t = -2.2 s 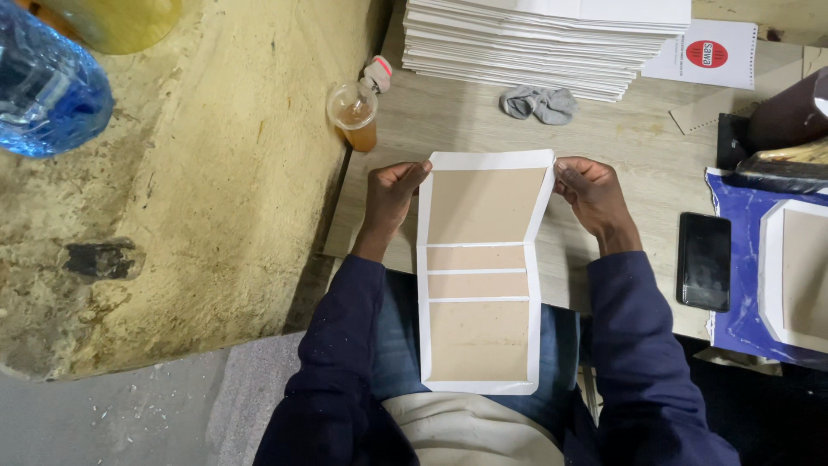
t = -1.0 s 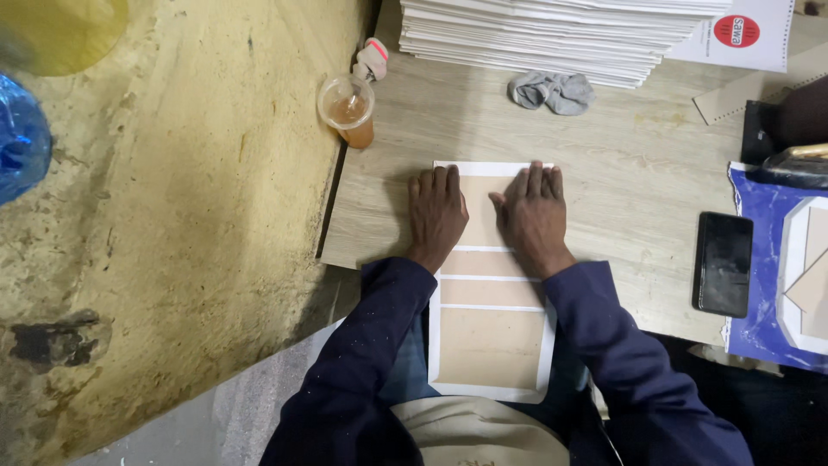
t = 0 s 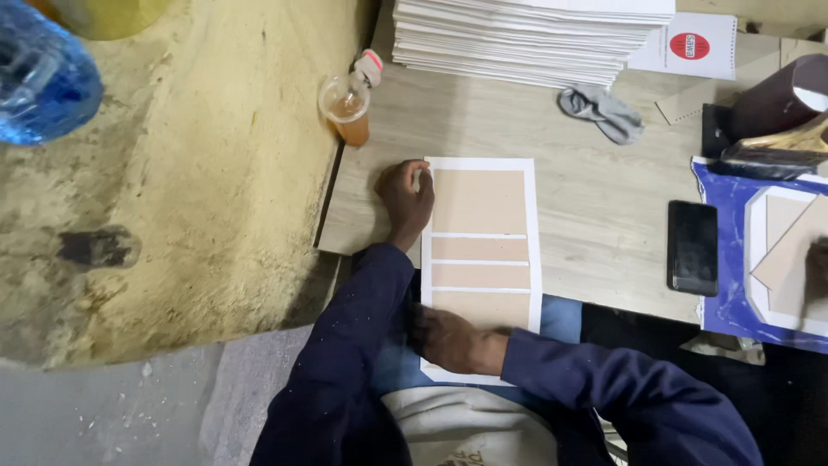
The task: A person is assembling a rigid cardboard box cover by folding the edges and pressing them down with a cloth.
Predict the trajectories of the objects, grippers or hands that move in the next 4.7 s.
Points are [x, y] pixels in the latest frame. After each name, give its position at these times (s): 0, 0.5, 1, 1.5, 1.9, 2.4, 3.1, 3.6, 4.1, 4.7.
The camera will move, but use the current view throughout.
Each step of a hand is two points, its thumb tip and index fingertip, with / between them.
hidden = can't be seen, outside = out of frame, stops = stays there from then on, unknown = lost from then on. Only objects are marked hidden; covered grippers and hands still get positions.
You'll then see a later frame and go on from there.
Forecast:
white-edged cardboard box cover: [480, 263] [515, 211] [499, 259] [492, 258] [488, 263] [497, 271] [490, 267] stops
grey cloth: [600, 113] [600, 113] [600, 113] [600, 113] [600, 113] [600, 113] [600, 113] [600, 113] [560, 110] [618, 196]
left hand: [430, 169]/[432, 163] [412, 142]/[432, 145] [451, 148]/[463, 154] [440, 151]/[445, 146] [444, 163]/[448, 156] [440, 172]/[448, 174] [451, 159]/[450, 156] [456, 195]/[457, 176] [454, 192]/[456, 167] [424, 238]/[415, 264]
right hand: [415, 331]/[404, 324] [667, 114]/[678, 94] [563, 168]/[559, 164] [564, 157]/[562, 153] [569, 165]/[563, 175] [572, 171]/[570, 181] [527, 168]/[526, 159] [480, 194]/[493, 185] [522, 119]/[515, 113] [591, 221]/[593, 219]

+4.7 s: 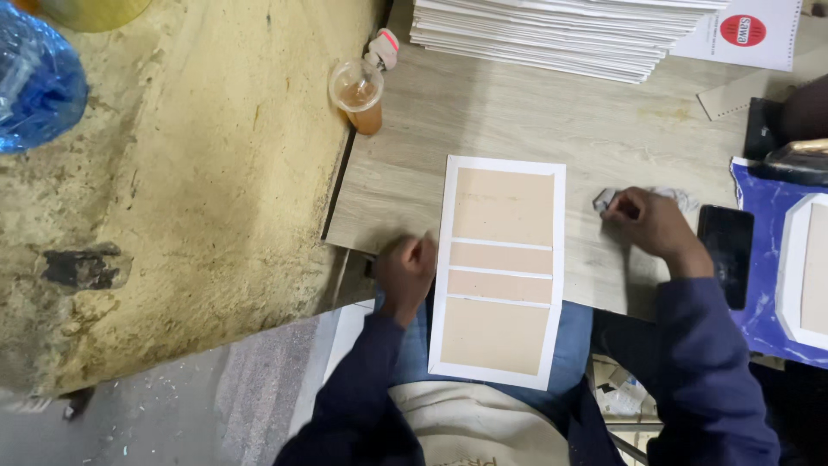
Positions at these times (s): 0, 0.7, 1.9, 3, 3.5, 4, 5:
white-edged cardboard box cover: [501, 271] [487, 232] [519, 173] [524, 185] stops
grey cloth: [640, 199] [603, 246] [571, 143] [561, 177] [558, 221] [524, 217] [522, 196]
left hand: [432, 239]/[422, 266] [494, 221]/[484, 167] [516, 196]/[481, 154] [512, 202]/[484, 157] [506, 197]/[477, 158] [481, 179]/[465, 153] [474, 189]/[466, 163]
right hand: [610, 225]/[612, 223] [562, 271]/[560, 263] [545, 151]/[543, 160] [530, 186]/[530, 185] [523, 229]/[519, 232] [492, 250]/[492, 248] [479, 198]/[482, 196]

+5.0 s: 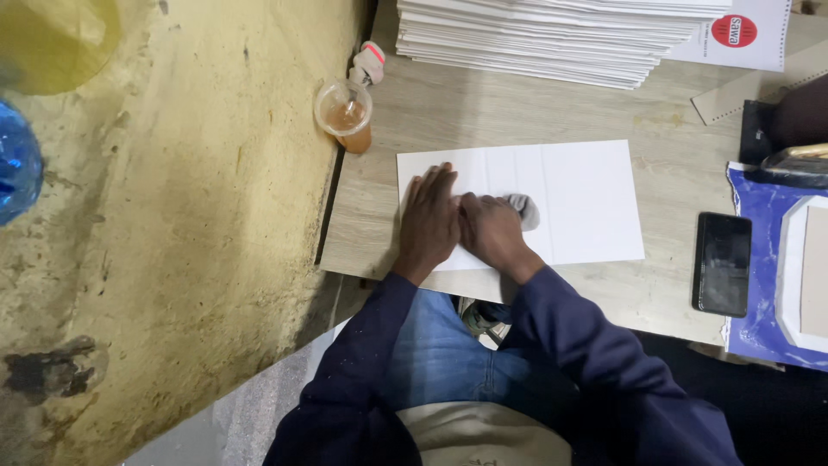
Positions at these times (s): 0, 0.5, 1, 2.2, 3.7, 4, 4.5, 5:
white-edged cardboard box cover: [520, 206] [510, 201] [514, 204] [513, 222] hidden outside stops
white-edged cardboard box cover: [809, 272] [809, 272] [809, 272] hidden [479, 184] [485, 166] [469, 153] [470, 196]
grey cloth: [517, 211] [643, 188] [530, 188] [393, 269] hidden [475, 237] stops
left hand: [469, 208]/[458, 181] [467, 207]/[454, 178] [500, 248]/[500, 220] [351, 265]/[352, 263] [459, 239]/[441, 228] [459, 208]/[442, 202] [446, 203]/[429, 195] [450, 263]/[438, 247]
right hand: [474, 214]/[477, 212] [634, 197]/[640, 200] [514, 201]/[519, 191] [436, 264]/[444, 227] unknown

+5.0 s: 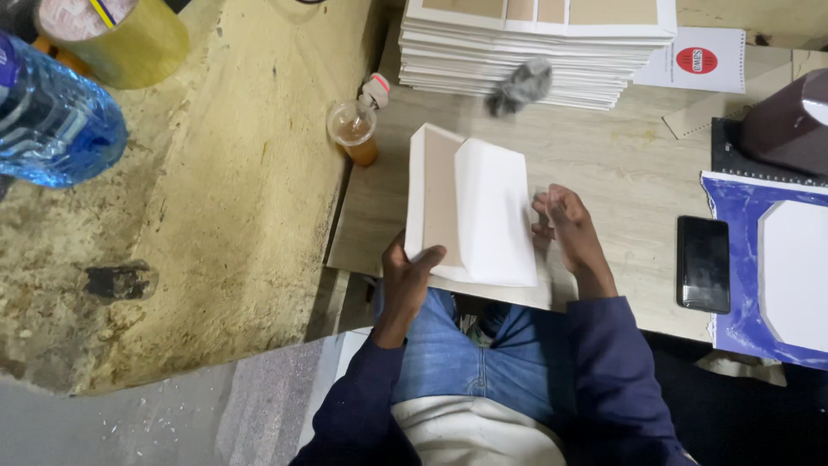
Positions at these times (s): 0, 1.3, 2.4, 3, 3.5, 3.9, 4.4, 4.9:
white-edged cardboard box cover: [468, 207] [483, 265] [505, 250] [505, 248] [505, 253] [506, 250] stops
grey cloth: [519, 87] [529, 131] [526, 106] [526, 106] [526, 106] [526, 106] [566, 212] [536, 181]
left hand: [445, 254]/[436, 242] [551, 181]/[548, 166] [496, 211]/[487, 190] [488, 221]/[500, 204] [484, 222]/[500, 205] [459, 216]/[464, 186] [452, 210]/[458, 197] [452, 208]/[457, 196]
right hand: [556, 200]/[560, 191] [578, 238]/[574, 224] [490, 221]/[507, 196] [506, 229]/[540, 204] [531, 238]/[561, 218] [546, 222]/[563, 225] [579, 232]/[576, 224] [536, 211]/[532, 200]

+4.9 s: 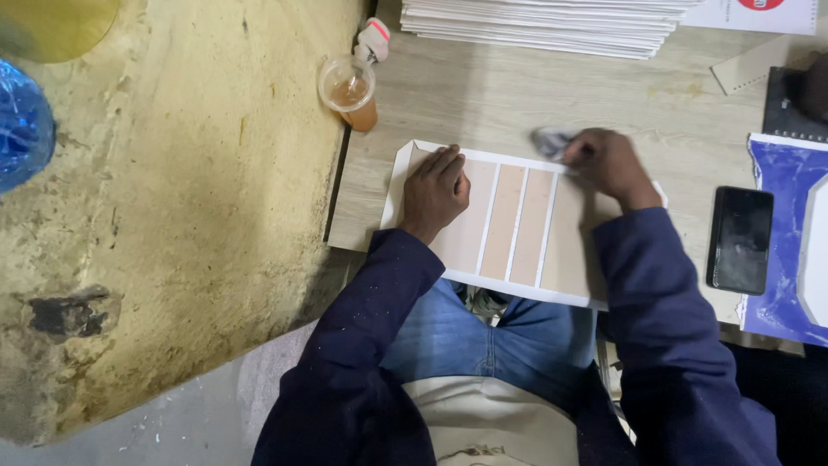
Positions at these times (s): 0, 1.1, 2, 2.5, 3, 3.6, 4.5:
white-edged cardboard box cover: [520, 223] [507, 247] [573, 197] [518, 213] [507, 218] stops
grey cloth: [556, 142] [490, 54] stops
left hand: [460, 176]/[466, 162] [443, 305]/[439, 291] [497, 276]/[485, 253] [430, 157]/[411, 157] [491, 169]/[483, 154] [481, 193]/[492, 172] [444, 181]/[441, 163]
right hand: [555, 177]/[550, 165] [542, 185]/[549, 180] [624, 95]/[630, 81] [625, 167]/[626, 162] [497, 192]/[508, 155] [506, 184]/[530, 170] [507, 116]/[499, 90]

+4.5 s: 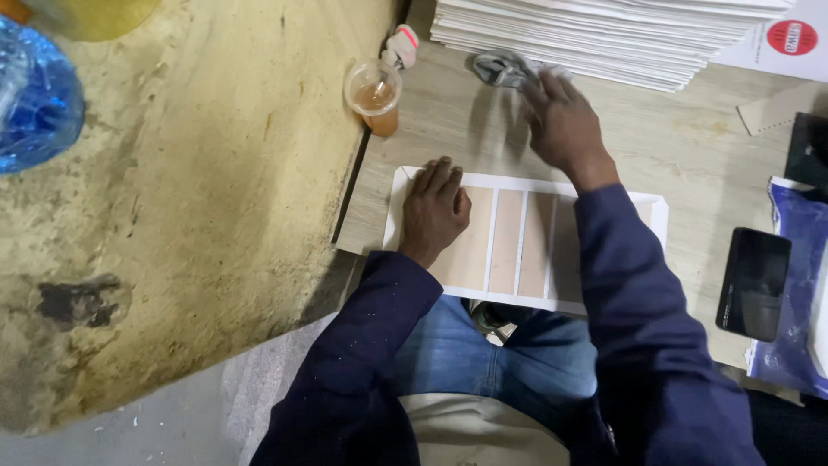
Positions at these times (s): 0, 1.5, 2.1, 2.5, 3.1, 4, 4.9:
white-edged cardboard box cover: [523, 242] [523, 241] [510, 291] [526, 278] [508, 285] [506, 291] [507, 281]
grey cloth: [507, 71] [512, 167] [539, 87] stops
left hand: [460, 197]/[459, 179] [461, 199]/[454, 199] [414, 285]/[398, 259] [450, 191]/[452, 178] [467, 161]/[461, 151] [465, 176]/[467, 177] [465, 192]/[468, 184]
right hand: [529, 137]/[522, 111] [519, 191]/[518, 183] [548, 259]/[563, 249] [592, 151]/[582, 154] [610, 177]/[600, 172] [604, 189]/[602, 195] [529, 196]/[547, 187]

